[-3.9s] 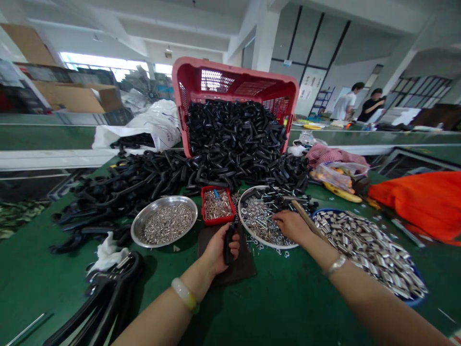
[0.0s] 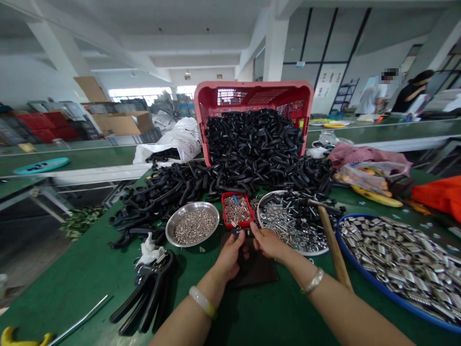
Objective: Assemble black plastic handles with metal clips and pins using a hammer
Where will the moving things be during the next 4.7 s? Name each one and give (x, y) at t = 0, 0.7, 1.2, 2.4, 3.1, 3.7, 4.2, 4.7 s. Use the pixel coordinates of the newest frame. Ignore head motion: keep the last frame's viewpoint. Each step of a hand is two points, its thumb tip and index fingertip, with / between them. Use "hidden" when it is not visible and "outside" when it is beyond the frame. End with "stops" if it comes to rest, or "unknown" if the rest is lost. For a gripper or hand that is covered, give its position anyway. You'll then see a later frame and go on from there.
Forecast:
black plastic handle: (240, 253) (239, 255) (239, 254) (240, 238) (239, 243) (239, 243) (246, 247) (242, 241)
silver metal clip: (247, 232) (246, 232) (247, 233) (260, 243) stops
black-headed metal pin: (238, 232) (237, 233) (238, 232) (250, 246) stops
wooden-handled hammer: (333, 244) (333, 244) (333, 244) (333, 244) (335, 248) (338, 249) (350, 249) (332, 247)
left hand: (245, 230)/(245, 234) (242, 229)/(244, 235) (242, 230)/(244, 236) (247, 237)/(243, 226) (237, 207)/(236, 207) (251, 228)/(250, 230) (253, 238)/(251, 233) (252, 253)/(244, 233)
right hand: (252, 225)/(255, 247) (246, 228)/(250, 234) (247, 228)/(252, 238) (279, 234)/(286, 233) (323, 239)/(328, 225) (324, 240)/(329, 226) (332, 232)/(332, 224) unknown

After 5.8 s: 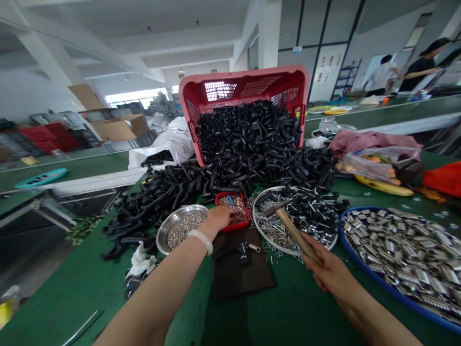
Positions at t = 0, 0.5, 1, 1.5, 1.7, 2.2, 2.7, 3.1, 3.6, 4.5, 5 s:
wooden-handled hammer: (303, 243) (302, 245) (304, 247) (305, 248) (305, 248) (305, 249) (307, 249) (307, 251) (307, 252) (293, 260) (274, 267)
left hand: (234, 218)/(234, 214) (231, 213)/(230, 212) (233, 240)/(238, 236) (235, 237)/(241, 234) (238, 238)/(241, 238) (240, 238)/(237, 241) (242, 241)/(243, 246) (239, 239)/(241, 241) (240, 240)/(241, 242) (238, 276)/(236, 243) (242, 270)/(233, 243)
right hand: (303, 254)/(302, 233) (303, 259)/(301, 237) (303, 259)/(300, 238) (303, 259)/(300, 238) (303, 259)/(300, 238) (303, 259)/(300, 238) (304, 259)/(300, 239) (303, 259)/(301, 239) (303, 259)/(301, 239) (304, 276)/(290, 249) (305, 284)/(284, 258)

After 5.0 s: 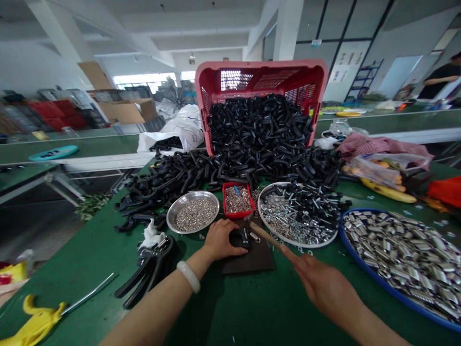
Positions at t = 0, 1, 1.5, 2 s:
black plastic handle: (236, 236) (252, 235) (240, 245) (240, 244)
silver metal clip: (254, 236) (253, 229) (252, 225) (254, 224)
wooden-handled hammer: (282, 248) (301, 221) stops
left hand: (246, 253)/(239, 230) (265, 246)/(248, 223) unknown
right hand: (306, 268)/(289, 244) (263, 220)/(257, 219) (243, 226)/(244, 230) (245, 224)/(247, 227)

